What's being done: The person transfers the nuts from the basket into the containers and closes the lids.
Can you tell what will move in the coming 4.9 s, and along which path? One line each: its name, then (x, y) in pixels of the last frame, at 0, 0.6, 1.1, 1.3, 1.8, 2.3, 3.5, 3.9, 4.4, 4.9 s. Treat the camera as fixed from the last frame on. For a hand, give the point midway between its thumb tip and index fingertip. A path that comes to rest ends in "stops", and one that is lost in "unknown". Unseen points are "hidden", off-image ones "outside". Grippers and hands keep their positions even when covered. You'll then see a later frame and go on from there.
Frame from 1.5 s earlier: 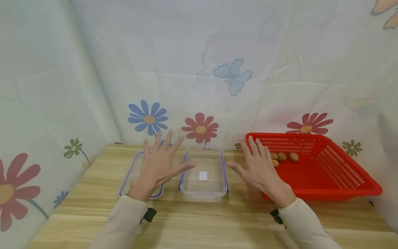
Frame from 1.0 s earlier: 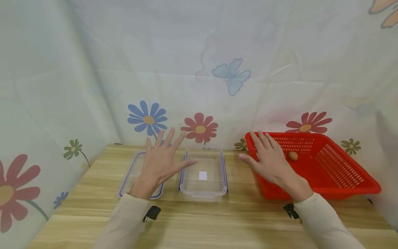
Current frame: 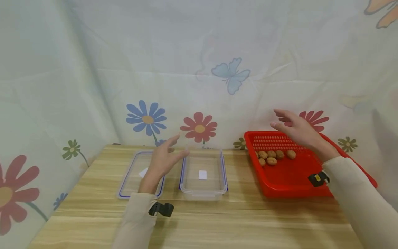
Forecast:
brown walnut: (291, 154) (291, 154) (291, 154) (291, 154) (291, 154) (290, 154) (278, 133) (271, 126) (261, 124) (244, 131)
left hand: (180, 143) (181, 150) (182, 156) stops
right hand: (266, 118) (275, 122) (282, 132) (283, 135) (284, 143) (281, 151) (271, 132) (265, 125) (256, 122) (241, 130)

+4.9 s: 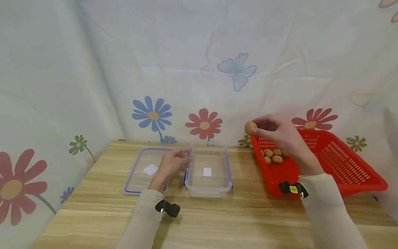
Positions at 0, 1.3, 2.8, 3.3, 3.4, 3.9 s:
brown walnut: (251, 128) (216, 151) (194, 179) (194, 182) stops
right hand: (247, 127) (212, 149) (190, 177) stops

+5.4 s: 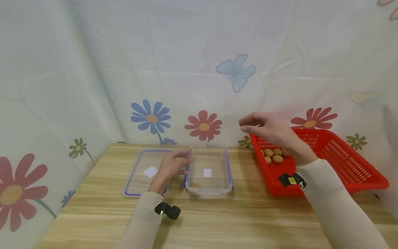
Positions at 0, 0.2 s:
right hand: (236, 127) (243, 122)

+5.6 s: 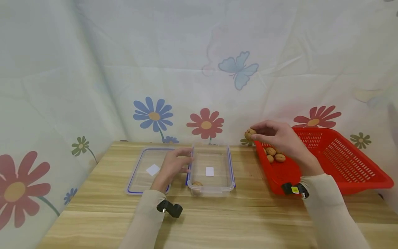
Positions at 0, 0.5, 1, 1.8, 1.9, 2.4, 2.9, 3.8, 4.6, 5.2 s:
brown walnut: (250, 135) (229, 147) (218, 158) (208, 179) (208, 180) (206, 184) stops
right hand: (246, 133) (226, 146) (214, 156) (203, 177) (203, 178) (202, 182) (204, 183) (204, 180) (218, 155) (241, 135)

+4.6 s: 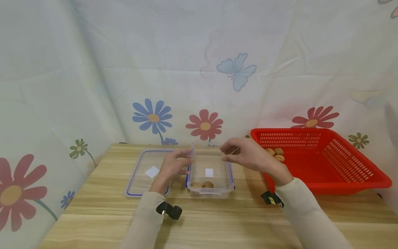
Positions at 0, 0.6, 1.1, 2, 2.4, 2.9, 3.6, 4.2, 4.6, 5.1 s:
brown walnut: (280, 158) (280, 158) (280, 158) (280, 158) (280, 158) (280, 158) (280, 161) (275, 143) (269, 137) (252, 138)
right hand: (217, 155) (240, 136) (254, 128) (268, 138) (270, 146) (270, 153) (269, 160) (266, 141) (261, 136) (247, 138)

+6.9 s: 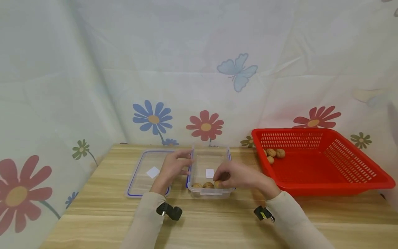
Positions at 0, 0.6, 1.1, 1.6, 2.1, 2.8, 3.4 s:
right hand: (212, 182) (212, 184) (212, 179) (225, 155) (252, 127) (269, 129) (273, 140)

